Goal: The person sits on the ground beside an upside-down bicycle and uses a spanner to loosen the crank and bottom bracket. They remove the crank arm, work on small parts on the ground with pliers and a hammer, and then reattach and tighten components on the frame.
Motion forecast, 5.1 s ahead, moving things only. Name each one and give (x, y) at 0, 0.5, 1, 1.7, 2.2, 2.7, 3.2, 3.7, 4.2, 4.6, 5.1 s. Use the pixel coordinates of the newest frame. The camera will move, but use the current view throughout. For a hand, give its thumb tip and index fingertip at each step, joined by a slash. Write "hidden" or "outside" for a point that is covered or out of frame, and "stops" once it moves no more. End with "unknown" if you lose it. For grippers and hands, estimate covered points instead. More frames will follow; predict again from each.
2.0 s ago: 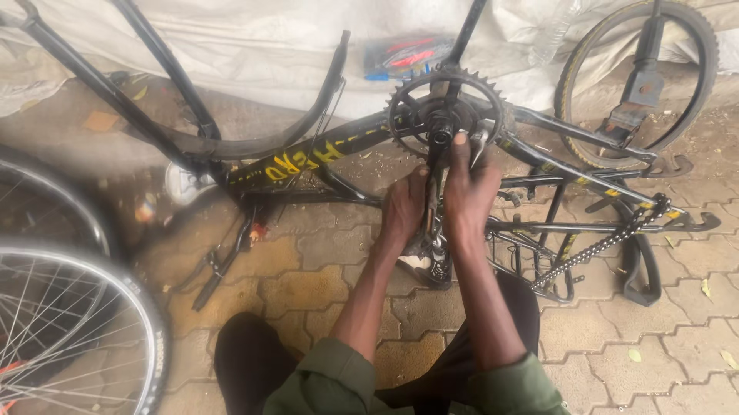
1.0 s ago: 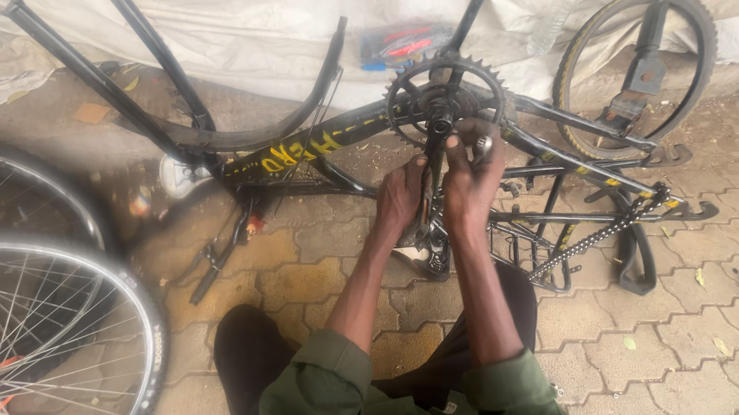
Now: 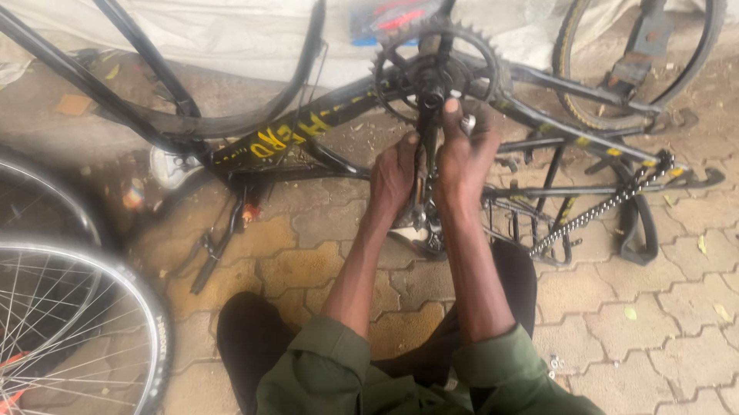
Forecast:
silver ring spanner: (445, 171) (486, 225) (467, 185) (447, 180) (449, 181) (451, 152) (438, 160) (475, 245) (487, 274) (515, 306) (432, 348)
bicycle crankset with chainring and pedals: (433, 90) (430, 93) (431, 94) (430, 94) (429, 95) (429, 93) (427, 95) (428, 101) (435, 106) (443, 107) (433, 106)
left hand: (409, 133)/(419, 150) (407, 134)/(419, 165) (407, 138)/(418, 167) (407, 139)/(419, 167) (405, 136)/(414, 164) (407, 137)/(420, 160) (406, 138)/(419, 166) (398, 143)/(405, 169) (414, 157)/(398, 146) (427, 127)/(393, 124) (423, 72)/(394, 42)
right hand: (448, 100)/(443, 108) (456, 162)/(441, 148) (454, 105)/(452, 107) (445, 142)/(448, 118) (463, 139)/(459, 147) (446, 104)/(446, 97) (442, 106)/(440, 101) (459, 187)/(459, 172) (467, 226)/(449, 212) (533, 268)/(509, 263) (427, 344)/(418, 337)

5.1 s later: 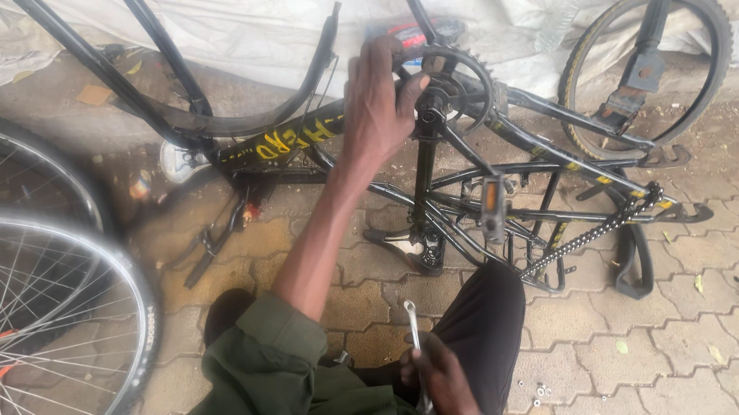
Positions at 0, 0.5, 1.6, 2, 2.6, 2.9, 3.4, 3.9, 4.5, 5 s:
silver ring spanner: (417, 352) (418, 187) (526, 225) (578, 159) (591, 146) (604, 154) (603, 205) (715, 72) (714, 113) (477, 202)
bicycle crankset with chainring and pedals: (434, 108) (433, 102) (459, 101) (454, 110) (463, 109) (470, 107) (489, 103) (503, 109) (511, 104) (469, 103)
left hand: (427, 76)/(402, 45) (434, 54)/(420, 48) (537, 69)/(540, 12) (436, 154)/(403, 123) (471, 152)/(426, 127) (480, 146)/(441, 126) (515, 153)/(463, 137) (531, 145)/(484, 141) (550, 149)/(496, 136) (495, 136)/(459, 137)
right hand: (413, 348)/(404, 340) (429, 164)/(420, 158) (522, 196)/(521, 172) (536, 192)/(549, 182) (581, 145)/(558, 135) (561, 151)/(535, 144) (588, 186)/(561, 183) outside/(635, 102) (731, 111)/(628, 132) (457, 212)/(466, 202)

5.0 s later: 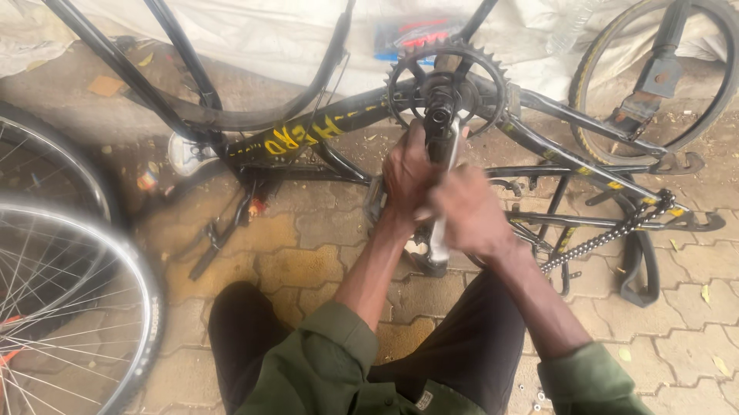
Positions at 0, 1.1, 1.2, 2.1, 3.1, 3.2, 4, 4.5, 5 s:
silver ring spanner: (448, 184) (438, 175) (405, 168) (402, 132) (366, 166) (359, 178) (386, 102) (371, 130) (359, 153)
bicycle crankset with chainring and pedals: (442, 106) (411, 110) (404, 110) (379, 112) (365, 112) (363, 112) (359, 115) stops
left hand: (461, 132)/(435, 133) (424, 137)/(405, 133) (417, 138)/(396, 133) (388, 130)/(379, 128) (375, 128)/(363, 126) (374, 129)/(360, 125) (368, 129)/(360, 128) (365, 128)/(357, 127) (359, 128)/(349, 132)
right hand: (432, 192)/(439, 185) (427, 157)/(421, 157) (399, 196)/(393, 186) (401, 125)/(399, 127) (373, 166)/(371, 164) (359, 179)/(360, 174) (384, 100)/(381, 106) (363, 132)/(365, 135) (357, 171)/(350, 163)

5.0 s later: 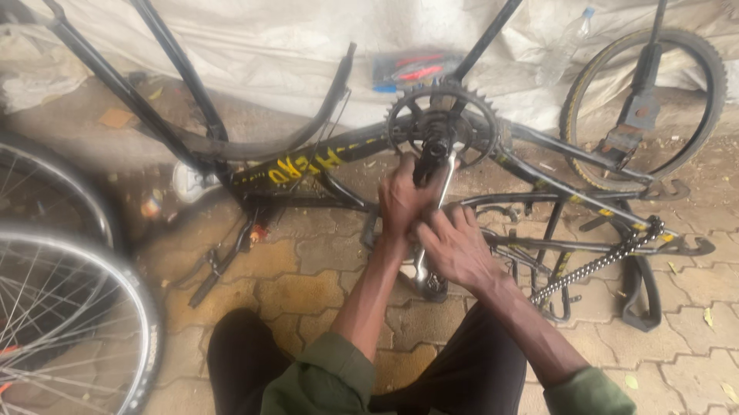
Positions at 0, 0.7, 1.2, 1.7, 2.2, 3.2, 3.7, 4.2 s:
silver ring spanner: (438, 211) (456, 198) (474, 219) (478, 181) (459, 198) (455, 210) (452, 212) (438, 216)
left hand: (448, 165)/(423, 172) (440, 186)/(441, 186) (439, 198)/(435, 198) (438, 198)/(437, 203) (431, 193)/(428, 199) (423, 194)/(421, 194) (422, 193)/(418, 194) (418, 190)/(415, 191)
right hand: (434, 246)/(422, 231) (448, 197)/(454, 187) (470, 187)/(471, 192) (464, 149)/(458, 148) (456, 151)/(454, 151) (458, 154)/(454, 157) (463, 144)/(450, 159) (455, 148)/(441, 161)

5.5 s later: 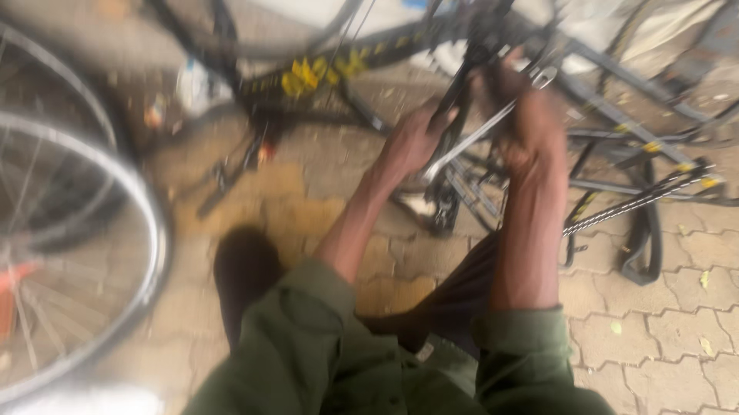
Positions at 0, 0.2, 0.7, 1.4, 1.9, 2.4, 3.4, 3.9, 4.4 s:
silver ring spanner: (487, 127) (483, 123) (494, 124) (512, 138) (424, 271) (424, 256) stops
black-handled hammer: hidden hidden hidden hidden (289, 280) (291, 280) (479, 294) (716, 254) (573, 91)
bicycle crankset with chainring and pedals: (487, 35) (460, 78) (484, 48) (489, 31) (470, 99) (465, 102) (487, 43) (489, 50) (495, 44)
left hand: (450, 112)/(448, 107) (450, 106)/(446, 108) (457, 112)/(450, 113) (457, 111)/(455, 108) (464, 120)/(462, 113) (462, 120)/(460, 111) (589, 109)/(579, 126) (614, 78)/(623, 98) (612, 80)/(640, 95)
right hand: (508, 62)/(488, 69) (505, 61)/(484, 75) (527, 49)/(498, 61) (496, 110)/(500, 108) (387, 251)/(387, 242) (282, 286)/(285, 276) (476, 278)/(466, 282) (691, 250)/(690, 231) (546, 104)/(591, 65)

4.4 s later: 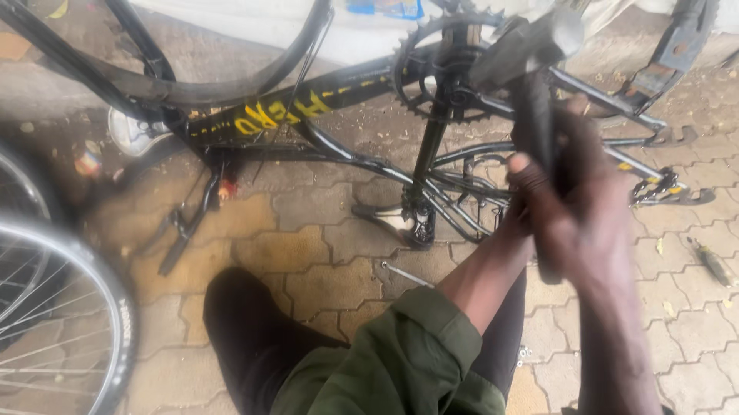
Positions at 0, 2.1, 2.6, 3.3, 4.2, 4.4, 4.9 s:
black-handled hammer: (537, 133) outside outside (471, 308) (401, 307) stops
bicycle crankset with chainring and pedals: (455, 76) (467, 90) (466, 86) (454, 83) stops
left hand: (567, 109)/(592, 118) (581, 106)/(590, 132) (572, 106)/(588, 133) (427, 160)/(407, 157) (434, 93)/(416, 98) (435, 107)/(442, 112) (412, 112)/(421, 113)
right hand: (519, 158)/(552, 114) (727, 120)/outside outside (453, 277)/(448, 280) (457, 235)/(451, 230) (507, 163)/(498, 158) (446, 115)/(463, 100)

